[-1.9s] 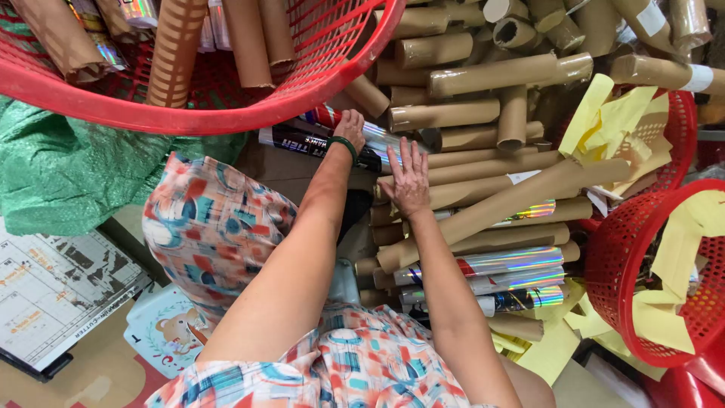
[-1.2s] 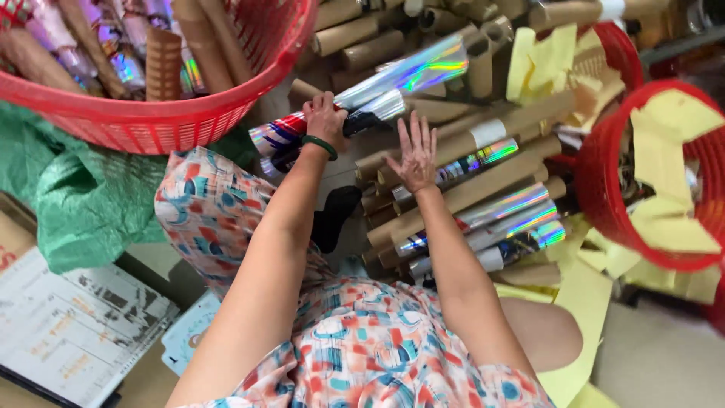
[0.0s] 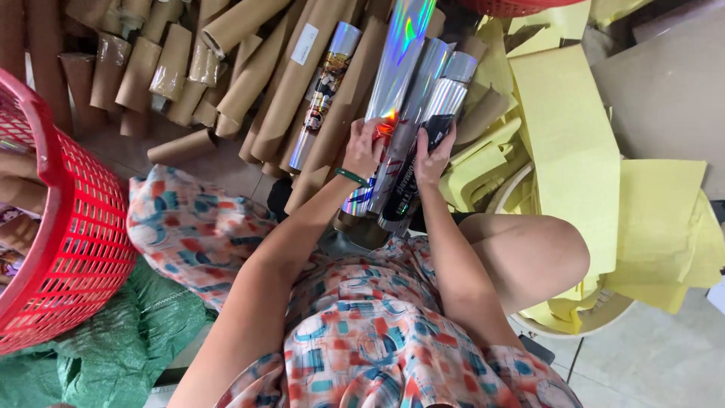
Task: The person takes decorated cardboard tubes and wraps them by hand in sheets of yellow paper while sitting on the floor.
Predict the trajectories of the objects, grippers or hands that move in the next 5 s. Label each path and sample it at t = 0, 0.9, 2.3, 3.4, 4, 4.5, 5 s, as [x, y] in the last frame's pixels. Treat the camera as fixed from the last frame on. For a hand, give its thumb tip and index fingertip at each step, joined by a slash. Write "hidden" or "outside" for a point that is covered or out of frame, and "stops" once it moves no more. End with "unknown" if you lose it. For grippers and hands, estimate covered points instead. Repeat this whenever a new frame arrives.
wide holographic roll with red stripes: [391, 91] [417, 106] [443, 85] [299, 75] [301, 83] stops
black holographic roll with lettering: [428, 142] [404, 177] [396, 193] [406, 163] [411, 131] [423, 132] [449, 134]
long brown cardboard tube: [338, 116] [338, 116] [338, 116] [338, 116] [353, 121] [344, 108] [351, 110]
left hand: [380, 139]/[384, 121] [389, 154]/[389, 127] [405, 179]/[385, 139] [312, 89]/[292, 56] [352, 121]/[335, 83] [347, 110]/[333, 68] [355, 110]/[342, 77]
right hand: [422, 130]/[452, 121] [396, 133]/[422, 116] [415, 124]/[415, 119] [397, 154]/[439, 122] [393, 141]/[434, 110] [405, 133]/[453, 112] [431, 136]/[473, 119]

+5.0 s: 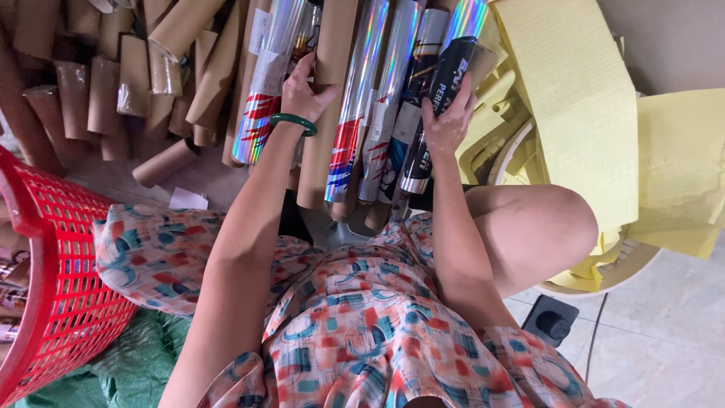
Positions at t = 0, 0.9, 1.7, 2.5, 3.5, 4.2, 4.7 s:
holographic roll with red and blue print: [356, 102] [355, 98] [355, 97] [315, 78] stops
holographic roll with red and blue print: [386, 100] hidden hidden [387, 98] [361, 101] [346, 97] [364, 96]
long brown cardboard tube: [327, 91] [389, 110] [386, 105] [433, 98] [390, 101] [372, 105] [392, 101]
left hand: [336, 87]/[317, 52] [369, 90]/[367, 71] [355, 113]/[334, 89] [386, 118]/[370, 96] [357, 113]/[342, 94] [354, 114]/[333, 86] [362, 124]/[347, 91]
right hand: [427, 101]/[472, 73] [382, 106]/[408, 71] [384, 104]/[401, 82] [430, 92]/[460, 76] [387, 102]/[403, 83] [377, 99]/[388, 81] [388, 101]/[408, 82]

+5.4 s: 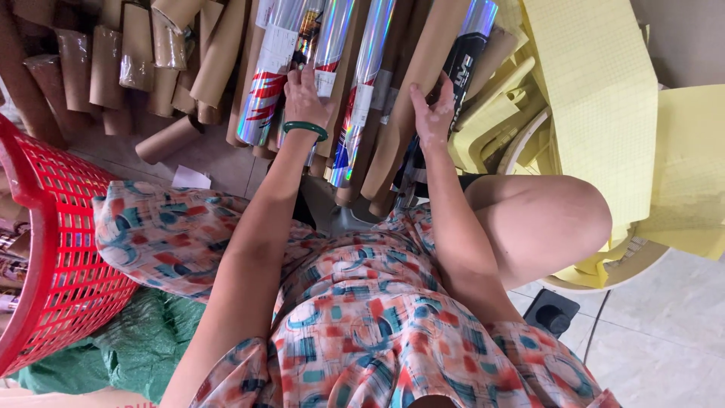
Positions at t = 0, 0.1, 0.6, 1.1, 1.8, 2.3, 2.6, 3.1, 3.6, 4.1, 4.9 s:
black holographic roll with lettering: [460, 70] [460, 70] [460, 70] [460, 70] [467, 86] [481, 81] [468, 84] [424, 92] [433, 88] stops
long brown cardboard tube: [412, 91] [413, 91] [403, 94] [362, 97] [335, 82] [335, 82] [335, 82] [335, 82] [335, 82] [341, 80] [344, 74]
holographic roll with blue and black artwork: [430, 84] [430, 84] [430, 84] [430, 84] [425, 92] [419, 87] [369, 63] [320, 74] [368, 84] [376, 92] [401, 94]
white printed label: hidden hidden hidden hidden [416, 107] [411, 91] [350, 59] [315, 73] [369, 84] [372, 95] [380, 104]
left hand: [331, 99]/[309, 66] [328, 110]/[307, 72] [325, 104]/[303, 78] [376, 116]/[347, 78] [406, 131]/[397, 89] [410, 118]/[392, 85] [352, 98]/[323, 42] [316, 100]/[287, 52] [363, 116]/[343, 65] [344, 103]/[324, 74] [351, 96]/[327, 47]
right hand: [415, 86]/[437, 68] [414, 87]/[435, 69] [402, 90]/[422, 72] [382, 98]/[393, 75] [441, 108]/[469, 68] [450, 105]/[484, 68] [431, 102]/[465, 66] [413, 97]/[429, 70] [381, 84]/[391, 59] [374, 98]/[392, 73] [431, 80]/[427, 79]

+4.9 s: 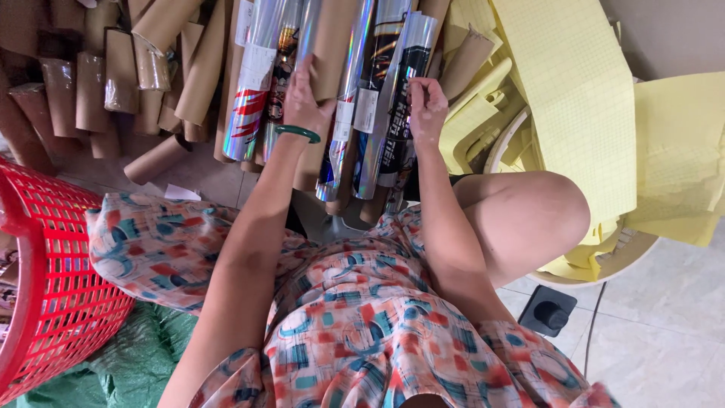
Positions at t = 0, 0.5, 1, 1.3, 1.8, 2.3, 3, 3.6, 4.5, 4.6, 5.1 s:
long brown cardboard tube: [324, 82] [329, 72] [329, 72] [329, 72] [329, 72] [329, 72] [329, 72] [329, 72] [329, 72] [329, 72] [360, 92]
white printed label: [366, 110] [368, 95] [349, 67] [350, 69] [365, 72] [372, 78] [380, 85] [306, 42] [352, 98] [351, 99] [362, 88]
white label backing paper: hidden hidden hidden hidden hidden hidden [412, 74] [460, 47] [442, 77] stops
left hand: [337, 103]/[310, 56] [339, 82]/[325, 64] [360, 73]/[355, 48] [362, 72]/[357, 49] [374, 84]/[358, 55] [378, 94]/[378, 87] [378, 80]/[377, 80] [295, 37]/[301, 40] [347, 128]/[337, 90] [348, 124]/[333, 85] [359, 121]/[344, 83]
right hand: [415, 84]/[411, 83] [378, 100]/[382, 100] [386, 89]/[385, 92] [386, 90]/[385, 92] [385, 87]/[384, 89] [386, 88]/[386, 89] [392, 87]/[392, 89] [449, 73]/[443, 74] [383, 81]/[364, 87] [375, 88]/[367, 88] [363, 89]/[366, 70]

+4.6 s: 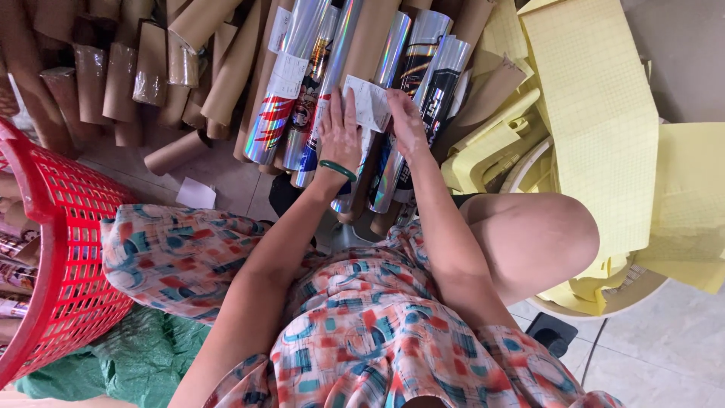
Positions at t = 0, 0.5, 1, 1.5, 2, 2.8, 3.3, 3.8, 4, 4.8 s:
long brown cardboard tube: [357, 79] [381, 101] [379, 101] [372, 90] [375, 91] [378, 105] [354, 86] [329, 124] stops
holographic roll with blue and black artwork: [408, 102] [408, 102] [408, 102] [408, 102] [408, 102] [408, 102] [406, 104] [386, 113] [387, 106] [370, 69]
white printed label: [367, 103] [380, 94] [387, 88] [385, 81] [388, 80] [371, 107] [353, 91] [332, 118] stops
left hand: [362, 128]/[350, 89] [374, 126]/[361, 87] [383, 127]/[356, 77] [367, 114]/[350, 85] [370, 114]/[353, 78] [375, 107]/[367, 97] [360, 104]/[338, 69] [392, 105]/[391, 93] [389, 77]/[391, 68] [379, 11]/[379, 18]
right hand: [391, 93]/[383, 92] [380, 94]/[384, 75] [404, 83]/[404, 88] [409, 75]/[408, 89] [401, 78]/[405, 93] [378, 90]/[387, 72] [386, 117]/[427, 71] [395, 106]/[422, 62] [390, 118]/[398, 105] [418, 159]/[422, 161]

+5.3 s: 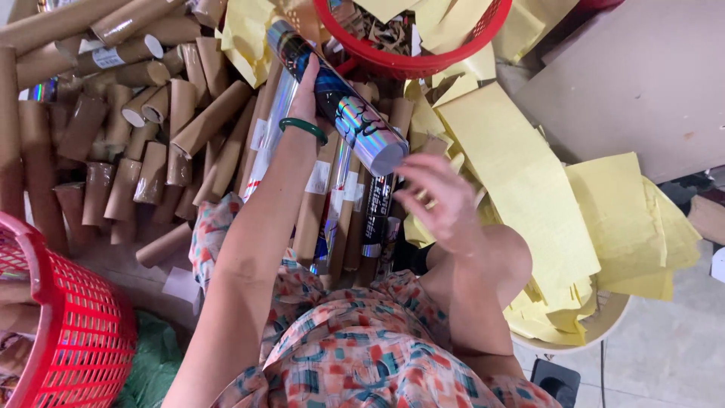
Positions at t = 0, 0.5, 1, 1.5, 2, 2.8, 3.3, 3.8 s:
holographic roll with blue and black artwork: [336, 96] [311, 75] [320, 75] [331, 80] [341, 77] [318, 80] [364, 117] [417, 167]
left hand: [311, 53]/[333, 69] [308, 37]/[317, 44] [305, 34]/[324, 34] [317, 41]/[334, 39] [308, 27]/[328, 29] [306, 63]/[306, 57] [379, 134]/[363, 120] [421, 188]/[411, 171]
right hand: [398, 196]/[398, 175] [407, 165]/[393, 159] [392, 201]/[379, 180] [386, 207]/[375, 190] [394, 189]/[384, 161] [402, 168]/[400, 170] [437, 174]/[467, 155] [439, 189]/[440, 185]

